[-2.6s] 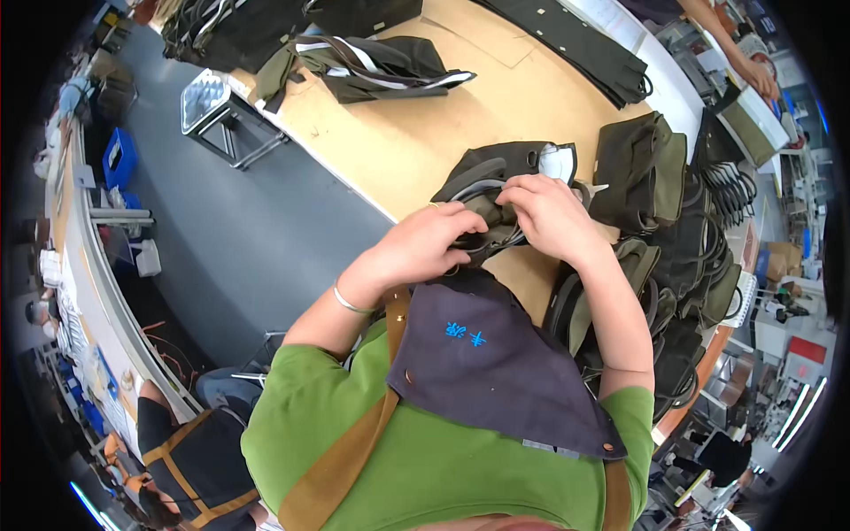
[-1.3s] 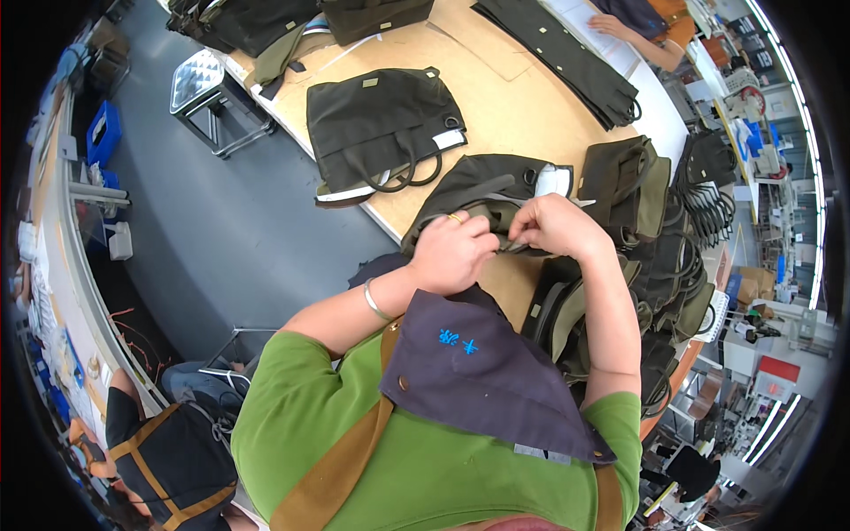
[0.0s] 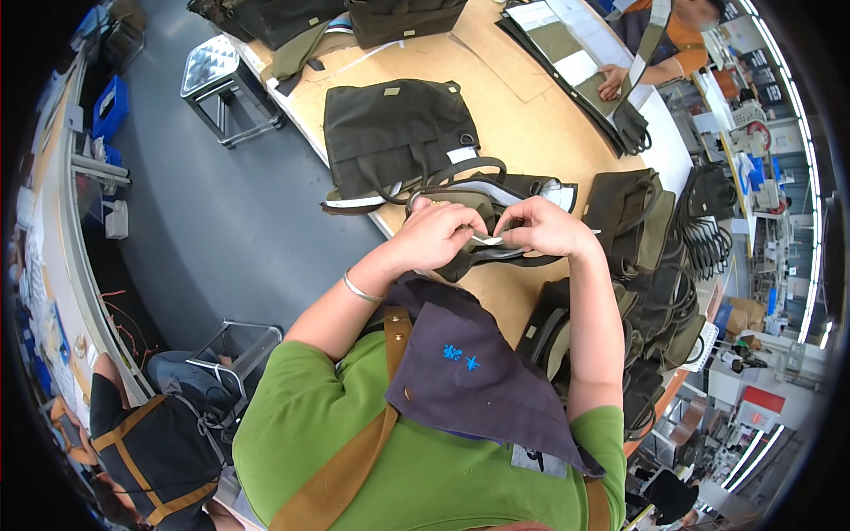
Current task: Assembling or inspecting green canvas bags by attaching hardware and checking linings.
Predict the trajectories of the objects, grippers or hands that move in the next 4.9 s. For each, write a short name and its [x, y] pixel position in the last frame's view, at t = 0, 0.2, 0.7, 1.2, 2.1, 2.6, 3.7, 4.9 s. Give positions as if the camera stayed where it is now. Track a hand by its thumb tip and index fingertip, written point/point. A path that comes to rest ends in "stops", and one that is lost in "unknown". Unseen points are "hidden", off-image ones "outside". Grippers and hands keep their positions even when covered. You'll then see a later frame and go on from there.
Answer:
dark green canvas bag with olive lining: [489, 220] [488, 221] [486, 222] [485, 223] [488, 228] [490, 252] stops
left hand: [469, 235]/[478, 233] [469, 236]/[479, 234] [468, 236]/[478, 235] [468, 238]/[477, 238] [463, 276]/[463, 262] [519, 237]/[515, 222] [517, 230]/[505, 219] [519, 230]/[507, 223]
right hand: [507, 241]/[498, 239] [506, 239]/[498, 239] [502, 244]/[495, 241] [499, 240]/[494, 241] [490, 239]/[486, 232] [542, 227]/[530, 220] [551, 221]/[524, 216] [549, 226]/[528, 219]

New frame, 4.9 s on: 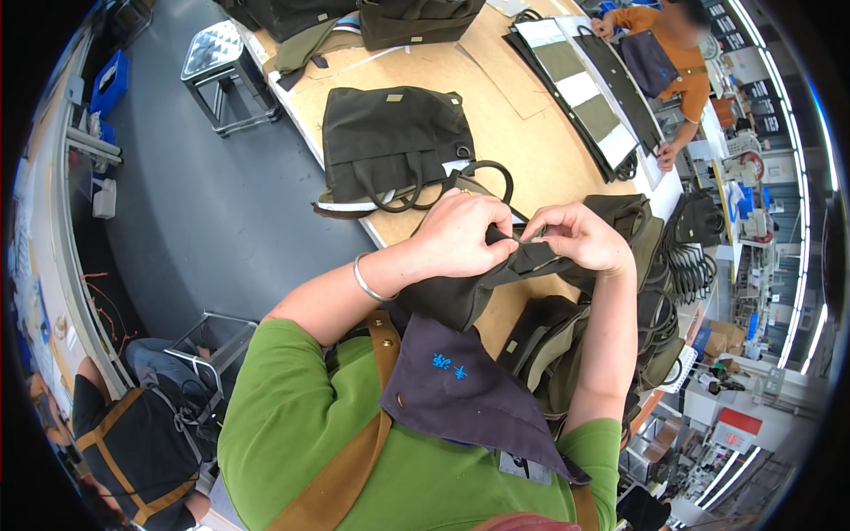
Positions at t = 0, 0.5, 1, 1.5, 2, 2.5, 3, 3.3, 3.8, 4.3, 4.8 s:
left hand: [510, 248]/[499, 240] [511, 250]/[498, 242] [508, 249]/[496, 242] [512, 252]/[499, 244] [508, 267]/[501, 258] [508, 268]/[504, 258] [509, 269]/[505, 255] [518, 236]/[520, 220] [511, 242]/[510, 234] [510, 238]/[509, 239] [508, 237]/[508, 242]
right hand: [540, 246]/[520, 238] [546, 247]/[523, 242] [528, 258]/[520, 245] [528, 259]/[524, 248] [529, 272]/[524, 256] [534, 246]/[523, 236] [535, 230]/[534, 224] [532, 244]/[528, 235] [529, 245]/[532, 239] [529, 249]/[534, 242] [527, 252]/[532, 247]

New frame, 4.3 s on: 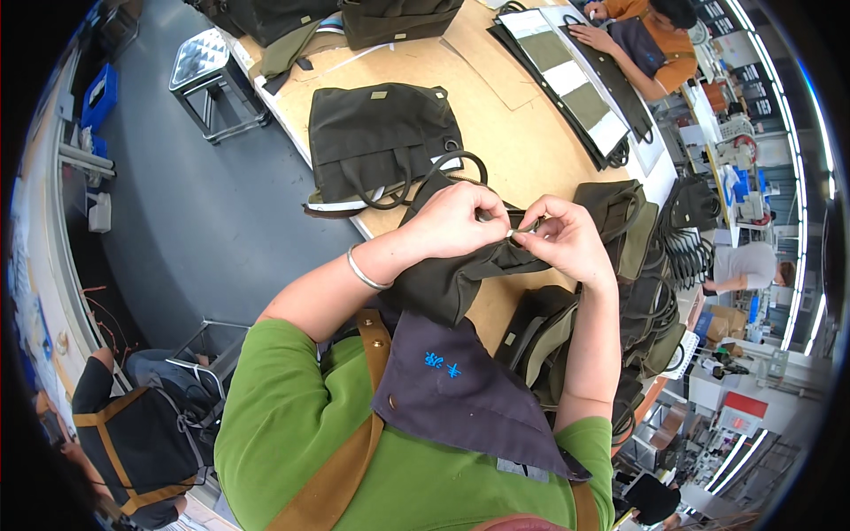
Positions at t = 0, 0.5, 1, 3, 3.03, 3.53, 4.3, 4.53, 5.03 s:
left hand: [499, 229]/[499, 230] [498, 228]/[499, 233] [498, 236]/[498, 238] [500, 244]/[501, 245] [500, 243]/[500, 244] [494, 248]/[492, 222] [489, 248]/[487, 230] stops
right hand: [520, 238]/[525, 232] [517, 241]/[523, 236] [517, 245]/[521, 238] [512, 250]/[517, 241] [512, 250]/[515, 241] [513, 232]/[511, 229] [511, 234]/[511, 228] [510, 241]/[511, 230] [510, 243]/[504, 231]

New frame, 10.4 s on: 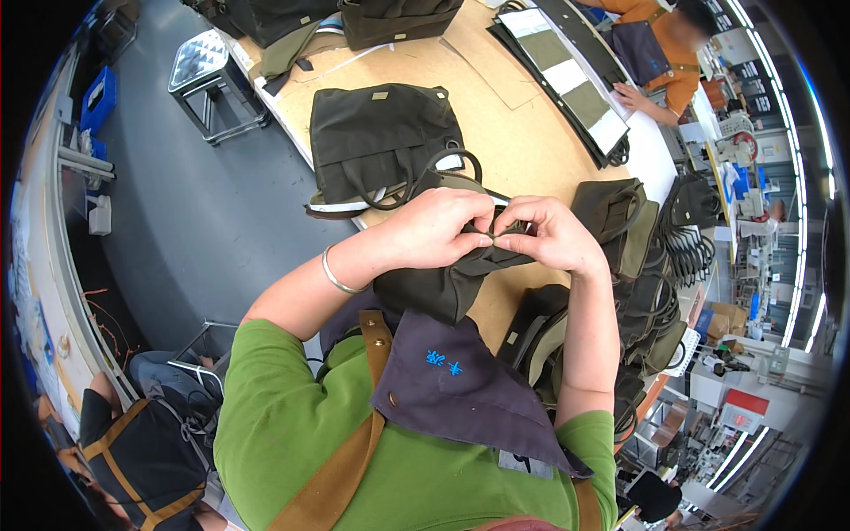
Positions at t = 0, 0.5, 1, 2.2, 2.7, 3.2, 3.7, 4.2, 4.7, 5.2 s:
dark green canvas bag with olive lining: [457, 263] [455, 262] [462, 248] stops
left hand: [483, 243]/[477, 228] [483, 240]/[486, 221] [488, 228]/[487, 215] [496, 223]/[488, 223] [496, 224]/[485, 223] [498, 228]/[489, 223] [501, 227]/[493, 221] [505, 240]/[499, 228] [505, 239]/[498, 232] [514, 237]/[502, 231]
right hand: [500, 246]/[495, 238] [501, 244]/[503, 229] [515, 225]/[511, 208] [516, 222]/[510, 217] [517, 227]/[511, 220] [507, 227]/[511, 221] [509, 226]/[513, 223] [521, 227]/[525, 227] [517, 228]/[517, 224] [518, 229]/[518, 221]

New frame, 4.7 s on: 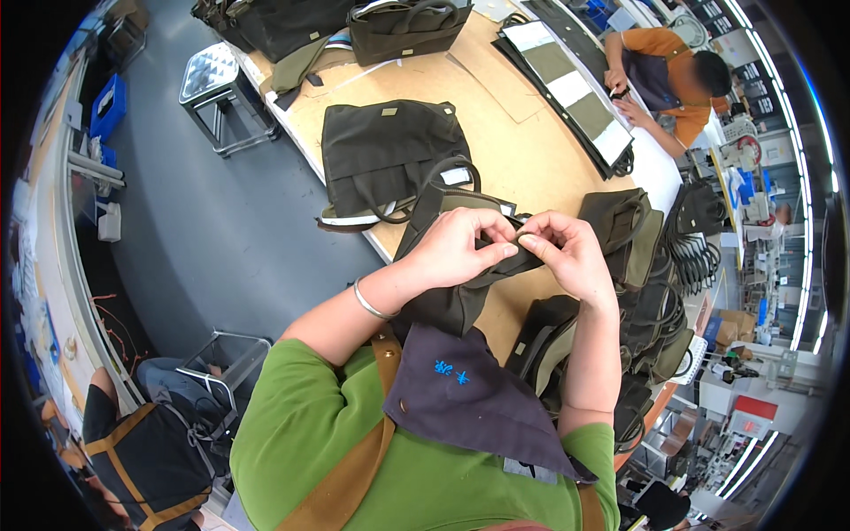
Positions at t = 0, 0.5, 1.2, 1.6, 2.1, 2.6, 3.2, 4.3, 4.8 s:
dark green canvas bag with olive lining: [465, 263] [467, 261] [464, 267] [461, 268] [458, 267] [459, 266] [461, 264] [492, 232] [500, 230]
left hand: [511, 252]/[504, 245] [520, 249]/[508, 243] [506, 259]/[505, 245] [504, 249]/[504, 248] [503, 248]/[503, 247] [497, 249]/[500, 244] [494, 248]/[495, 238] [467, 222]/[432, 201] [468, 259]/[465, 242]
right hand: [522, 240]/[523, 237] [523, 241]/[523, 234] [525, 250]/[521, 241] [517, 258]/[523, 248] [514, 258]/[519, 249] [514, 249]/[518, 242] [510, 249]/[513, 240] [552, 254]/[555, 241] [532, 270]/[523, 265]

